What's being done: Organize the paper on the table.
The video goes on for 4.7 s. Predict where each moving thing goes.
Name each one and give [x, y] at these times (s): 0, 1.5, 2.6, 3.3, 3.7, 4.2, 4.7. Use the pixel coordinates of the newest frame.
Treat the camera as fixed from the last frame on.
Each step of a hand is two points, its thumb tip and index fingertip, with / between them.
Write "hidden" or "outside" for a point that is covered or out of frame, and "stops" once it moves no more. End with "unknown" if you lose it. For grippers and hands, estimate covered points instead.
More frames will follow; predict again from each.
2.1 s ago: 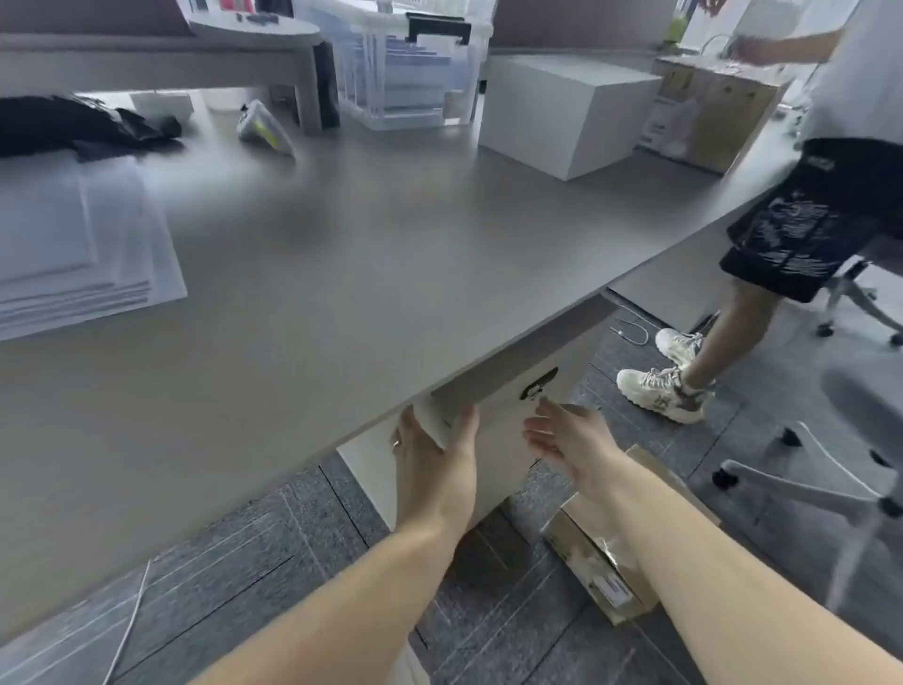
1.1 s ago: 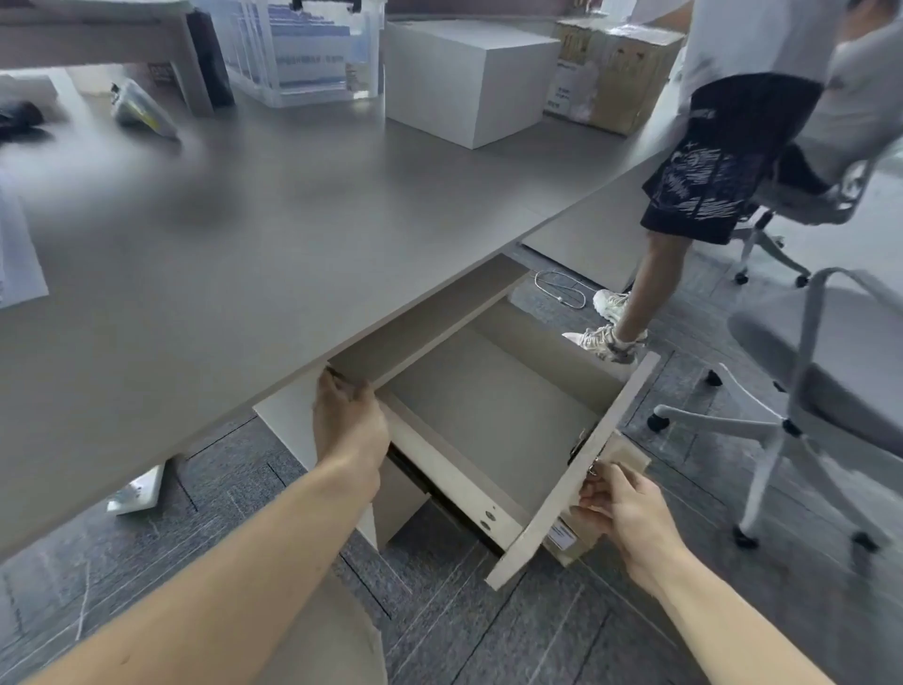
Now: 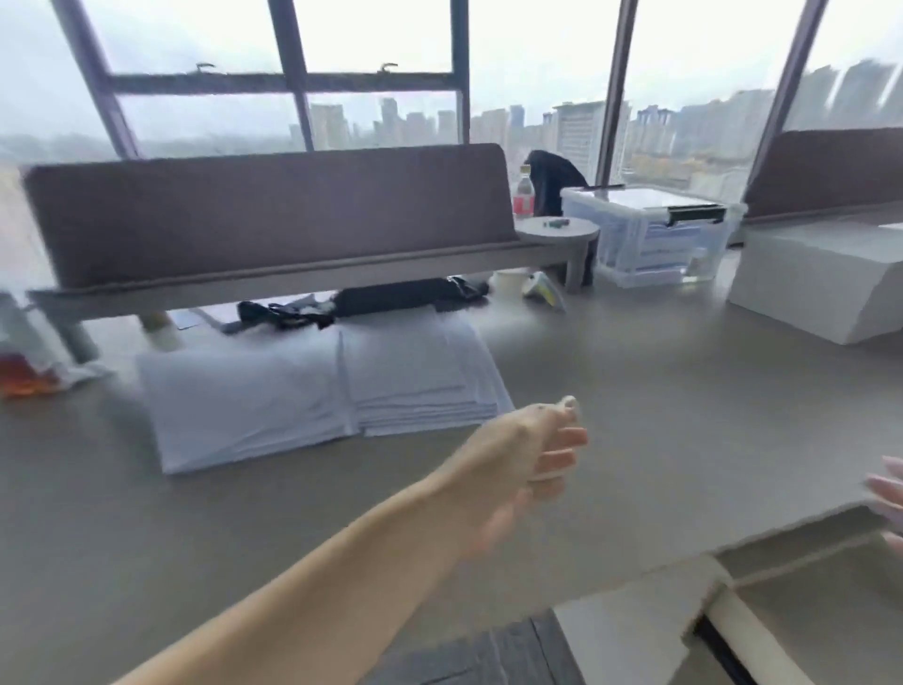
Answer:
stack of white paper: [339, 384] [331, 317] [405, 369] [392, 364] [318, 220] [277, 205] [255, 261]
left hand: [573, 409]/[589, 427] [273, 333]/[277, 350] [384, 370]/[372, 375] [362, 365]/[368, 350] [281, 275]/[285, 228] [241, 269]/[235, 221] [235, 274]/[195, 230]
right hand: outside/[894, 465] [388, 327]/[387, 318] [461, 379]/[482, 378] [438, 365]/[448, 375] [390, 232]/[395, 242] [351, 236]/[356, 245] [335, 307]/[357, 275]

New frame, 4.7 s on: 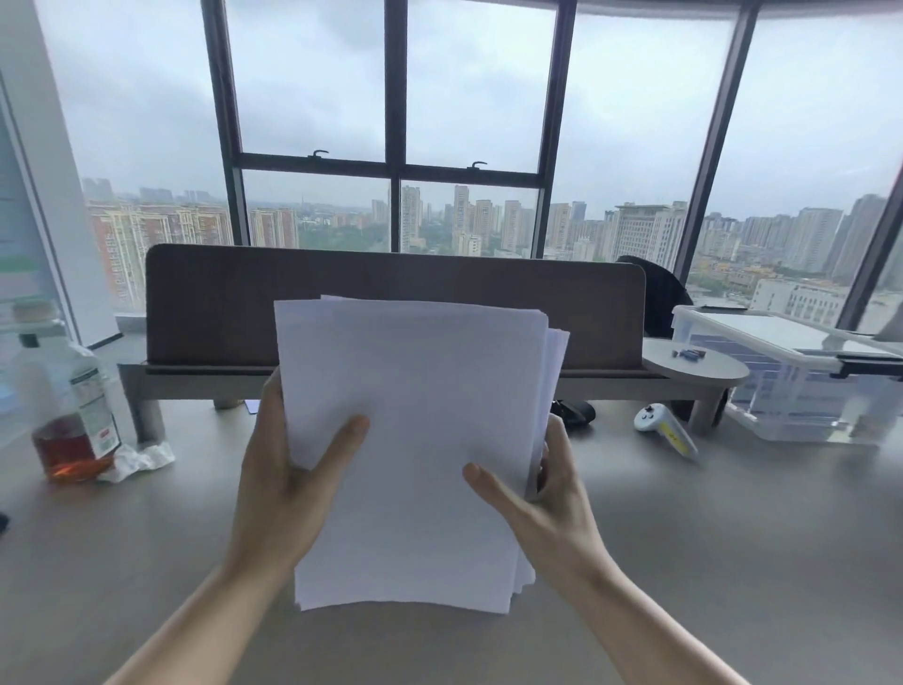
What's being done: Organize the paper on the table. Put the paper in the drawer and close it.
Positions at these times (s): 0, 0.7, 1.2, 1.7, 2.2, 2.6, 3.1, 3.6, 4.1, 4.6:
stack of white paper: [413, 452] [430, 464] [416, 449] [420, 456] [420, 445] [413, 451] [417, 455] [414, 457] [814, 411] hidden
left hand: [355, 421]/[323, 363] [338, 442]/[347, 438] [321, 448]/[341, 442] [442, 338]/[482, 288] [334, 455]/[351, 435] [326, 455]/[338, 444] [336, 476]/[354, 442] [330, 493]/[353, 464] [590, 459]/[602, 442] unknown
right hand: [469, 477]/[499, 433] [505, 462]/[504, 441] [488, 447]/[495, 441] [494, 451]/[487, 427] [496, 440]/[495, 444] [490, 440]/[492, 449] [492, 472]/[492, 468] [492, 494]/[491, 491] outside/[897, 486] unknown

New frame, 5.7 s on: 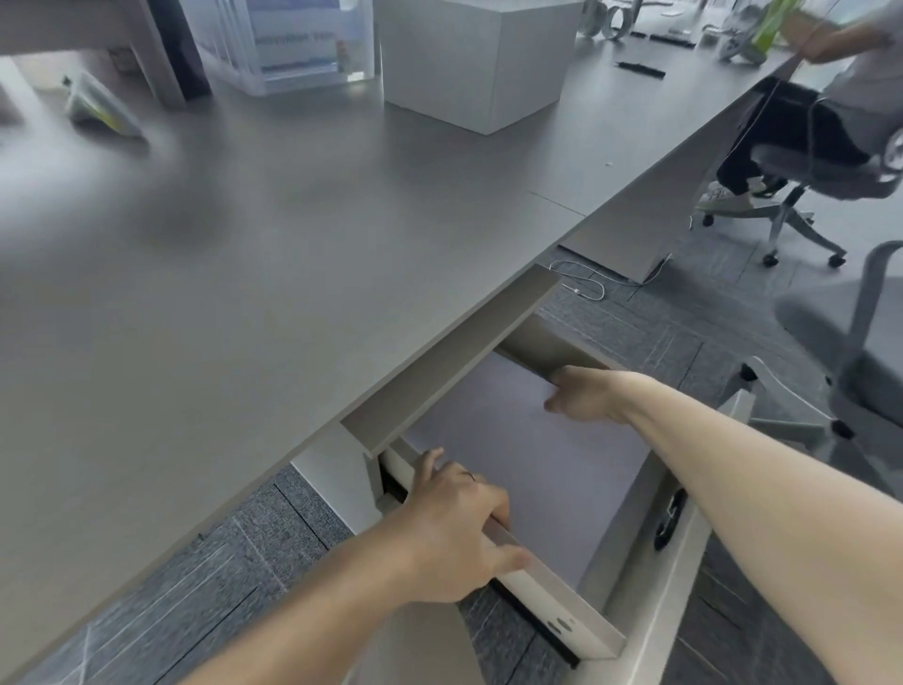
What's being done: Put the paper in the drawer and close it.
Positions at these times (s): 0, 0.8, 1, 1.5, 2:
beige cabinet drawer: [578, 516] [578, 516] [572, 494] [542, 444] [494, 373]
stack of white paper: [525, 459] [586, 496] [586, 496] [586, 496] hidden
left hand: [532, 540]/[500, 525] [535, 521]/[514, 447] [501, 438]/[445, 357] [523, 415]/[452, 359] [433, 410]/[447, 360]
right hand: [556, 401]/[560, 395] [658, 390]/[691, 342] [702, 461]/[735, 448] [620, 409]/[613, 389] [504, 375]/[531, 343]

